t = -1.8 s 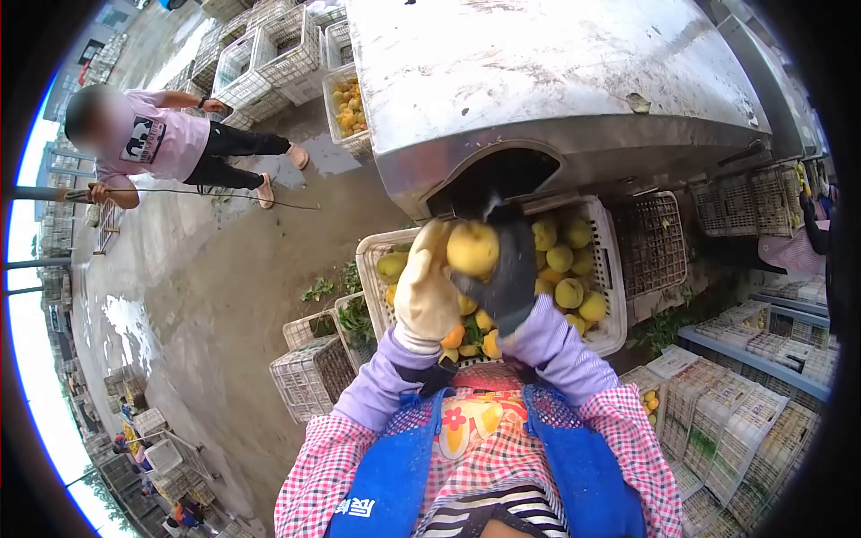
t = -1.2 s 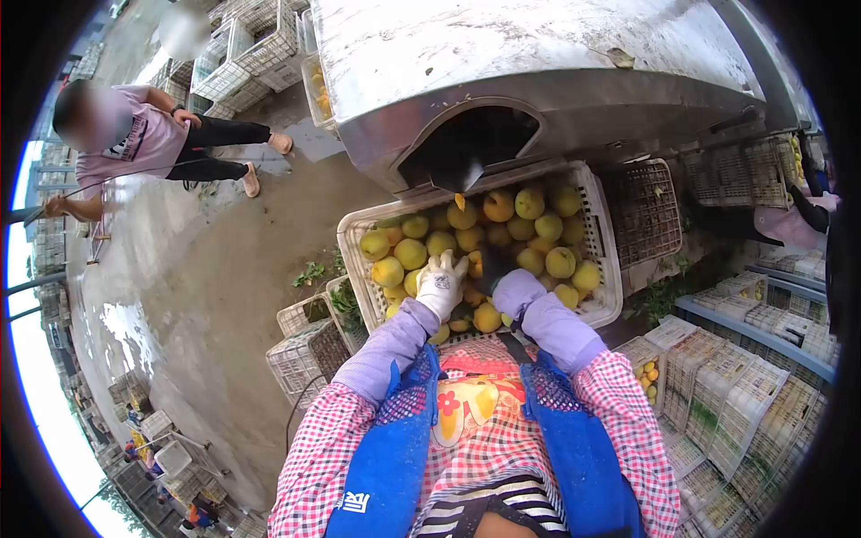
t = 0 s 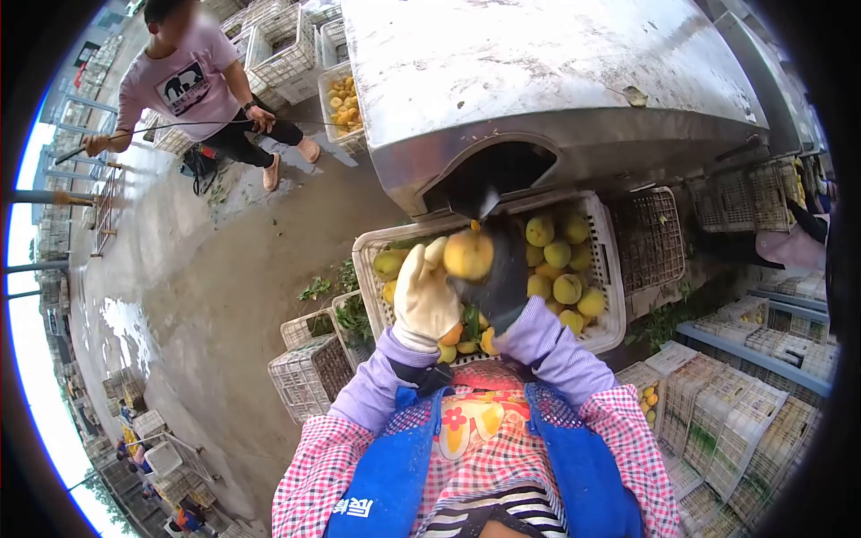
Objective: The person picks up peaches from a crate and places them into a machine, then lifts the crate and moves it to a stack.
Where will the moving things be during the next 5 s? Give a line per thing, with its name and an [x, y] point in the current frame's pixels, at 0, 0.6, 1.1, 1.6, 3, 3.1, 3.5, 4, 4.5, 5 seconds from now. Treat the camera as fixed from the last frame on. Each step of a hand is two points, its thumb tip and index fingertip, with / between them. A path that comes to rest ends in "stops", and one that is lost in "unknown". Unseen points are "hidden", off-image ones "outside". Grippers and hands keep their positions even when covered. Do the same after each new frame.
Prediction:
yellow-green peach: hidden [504, 317] [486, 281] hidden hidden hidden hidden hidden hidden hidden
red-orange peach: hidden hidden [456, 313] [438, 272] hidden hidden hidden hidden hidden hidden
yellow-green peach: hidden hidden hidden hidden [536, 224] [536, 225] [496, 264] [467, 178] hidden hidden
yellow-green peach: hidden hidden hidden hidden hidden hidden [470, 296] [441, 264] [471, 227] hidden
left hand: [416, 256]/[448, 237] [455, 342]/[467, 322] [459, 279]/[481, 266] [427, 260]/[435, 236] [495, 240]/[463, 226] [493, 242]/[462, 229] [464, 263]/[490, 253] [410, 249]/[433, 230] [448, 254]/[442, 218] [488, 276]/[490, 245]
right hand: [446, 277]/[486, 219] [507, 331]/[500, 301] [478, 317]/[491, 253] [454, 211]/[467, 167] [529, 238]/[539, 205] [525, 242]/[539, 206] [482, 296]/[498, 238] [445, 205]/[471, 166] [452, 248]/[490, 197] [520, 241]/[527, 216]

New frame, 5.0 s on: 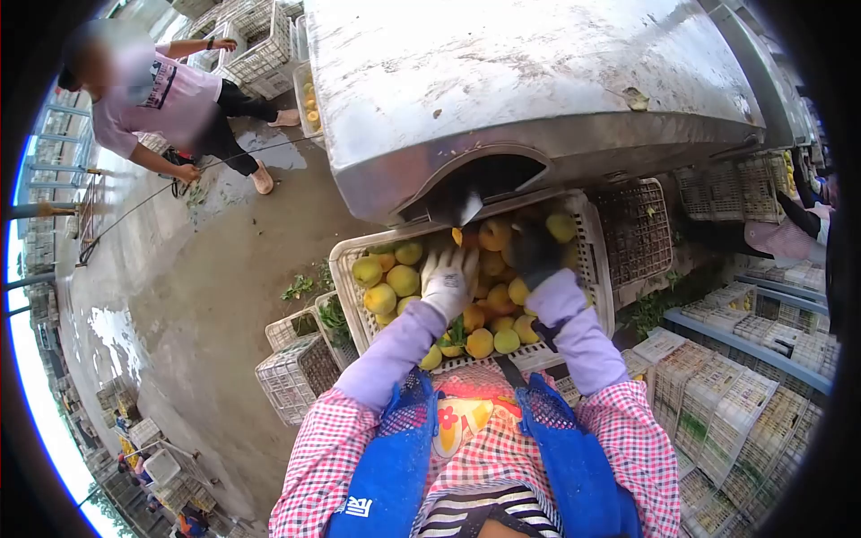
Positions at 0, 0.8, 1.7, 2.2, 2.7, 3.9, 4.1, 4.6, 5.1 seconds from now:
yellow-green peach: hidden [416, 288] [456, 259] hidden hidden hidden hidden hidden hidden
yellow-green peach: hidden hidden hidden hidden [505, 286] [451, 161] [451, 161] [441, 228] [428, 263]
yellow creased peach: hidden hidden hidden hidden [446, 310] [437, 269] [443, 269] [461, 277] hidden
left hand: [471, 280]/[473, 249] [389, 273]/[412, 250] [423, 271]/[423, 225] [443, 292]/[454, 262] [458, 304]/[465, 282] [413, 263]/[435, 244] [398, 263]/[444, 234] [410, 223]/[463, 214] [404, 262]/[424, 234]
right hand: [504, 243]/[511, 216] [429, 211]/[456, 169] [434, 283]/[472, 220] [502, 257]/[515, 228] [498, 308]/[498, 270] [420, 297]/[461, 234] [421, 295]/[453, 233] [447, 311]/[457, 235] [425, 215]/[444, 154]

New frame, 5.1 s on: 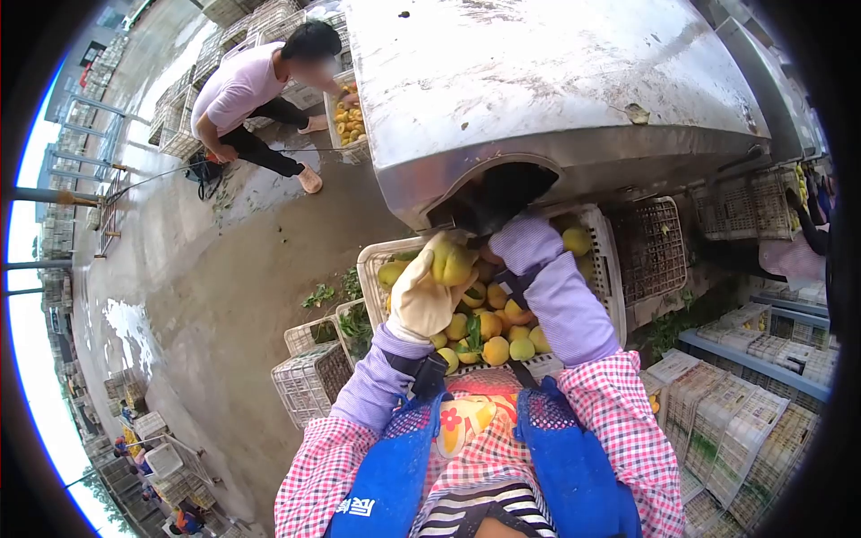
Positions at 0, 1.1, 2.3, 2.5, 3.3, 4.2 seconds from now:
green peach: hidden hidden hidden hidden [519, 344] [479, 212]
left hand: [430, 260]/[449, 236] [498, 332]/[503, 313] [416, 257]/[445, 253] [433, 248]/[464, 246] [499, 361]/[509, 340] [435, 255]/[461, 247]
right hand: [451, 218]/[469, 165] [519, 323]/[519, 297] [444, 207]/[470, 171] [444, 305]/[465, 244] [525, 353]/[516, 330] [470, 218]/[484, 191]

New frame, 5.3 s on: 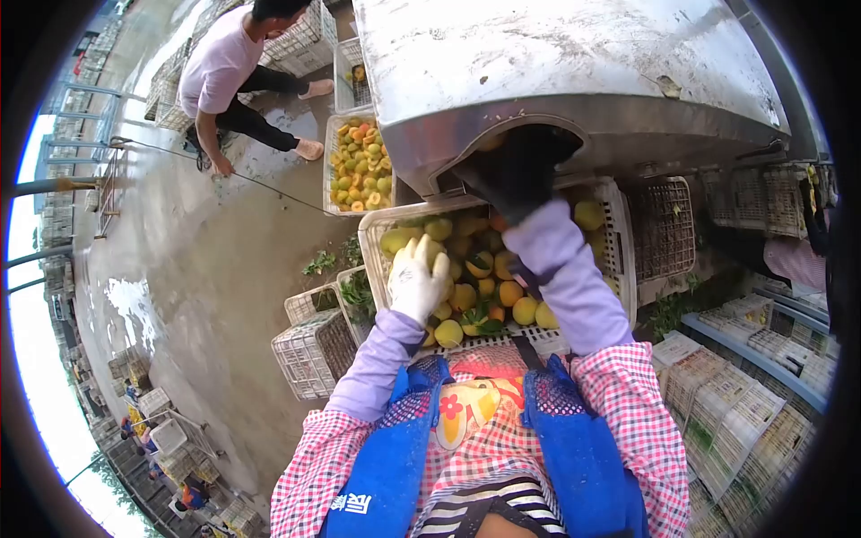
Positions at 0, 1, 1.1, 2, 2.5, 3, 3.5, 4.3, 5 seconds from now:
yellow peach: hidden [481, 277] [478, 275] [496, 226] hidden hidden hidden hidden hidden
yellow peach: hidden hidden hidden hidden hidden [484, 281] [491, 297] [476, 247] hidden
left hand: [442, 259]/[423, 235] [478, 259]/[505, 233] [473, 254]/[501, 227] [437, 238]/[442, 197] [507, 287]/[503, 260] [489, 278]/[497, 266] [507, 277]/[503, 229] [436, 218]/[487, 221] [506, 258]/[500, 228]
right hand: [463, 165]/[495, 121] [499, 281]/[524, 216] [497, 275]/[527, 210] [469, 247]/[517, 195] [538, 229]/[557, 194] [568, 215]/[575, 184] [493, 282]/[529, 226] [461, 273]/[486, 208] [531, 245]/[533, 226]

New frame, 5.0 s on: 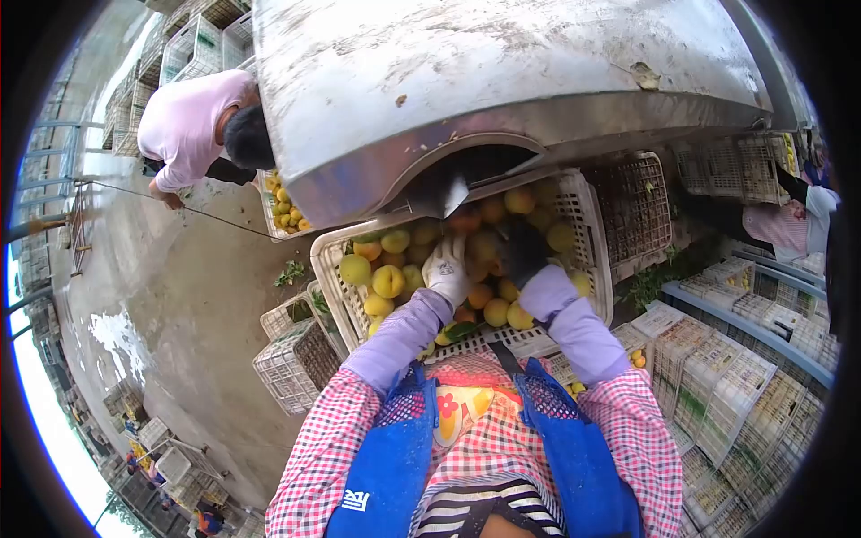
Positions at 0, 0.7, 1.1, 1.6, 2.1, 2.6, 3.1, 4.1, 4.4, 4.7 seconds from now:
yellow-green peach: hidden [514, 264] [452, 269] [429, 188] hidden hidden hidden hidden hidden hidden
yellow and red peach: hidden hidden [441, 323] [412, 293] [427, 290] [423, 200] hidden hidden hidden hidden
yellow peach: hidden hidden hidden hidden hidden hidden [490, 267] [434, 197] hidden hidden
red-blushed peach: hidden hidden hidden hidden hidden hidden hidden [403, 281] [386, 279] [411, 278]
left hand: [469, 264]/[460, 233] [479, 247]/[484, 225] [452, 339]/[445, 257] [406, 302]/[407, 251] [371, 275]/[385, 229] [368, 257]/[383, 225] [456, 281]/[459, 256] [371, 254]/[405, 234] [374, 268]/[401, 235] [382, 269]/[413, 226]
right hand: [496, 247]/[496, 226] [508, 290]/[511, 241] [460, 298]/[470, 236] [415, 205]/[439, 156] [416, 338]/[421, 253] [409, 224]/[438, 174] [493, 281]/[489, 246] [420, 217]/[449, 169] [398, 183]/[429, 138] [401, 312]/[415, 239]

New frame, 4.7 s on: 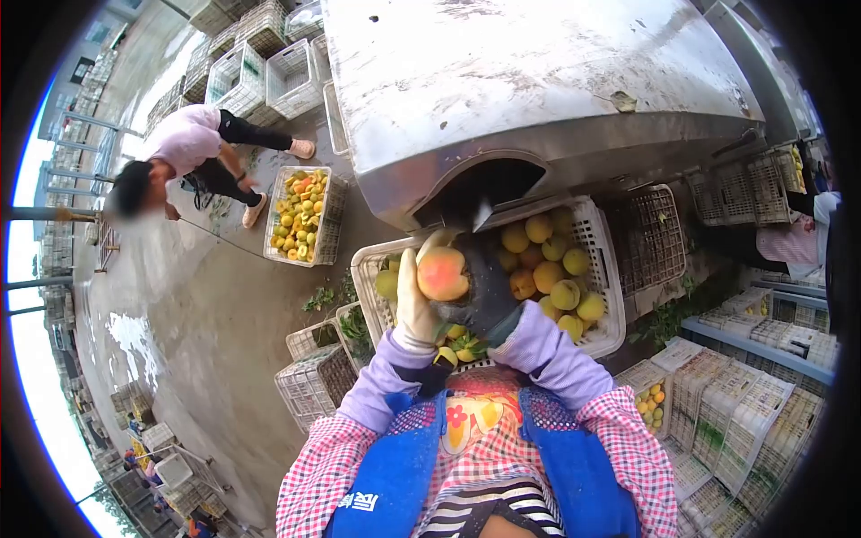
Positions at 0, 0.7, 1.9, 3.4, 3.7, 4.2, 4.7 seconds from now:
golden peach: hidden hidden [450, 318] [459, 219] hidden hidden hidden
left hand: [421, 260]/[446, 231] [446, 263]/[439, 245] [448, 281]/[477, 266] [406, 259]/[418, 230] [454, 264]/[449, 249] [536, 292]/[527, 264] [465, 277]/[491, 270]
right hand: [432, 305]/[447, 243] [450, 205]/[471, 160] [472, 318]/[489, 254] [440, 242]/[481, 185] [442, 193]/[461, 162] [540, 272]/[542, 266] [501, 316]/[503, 260]

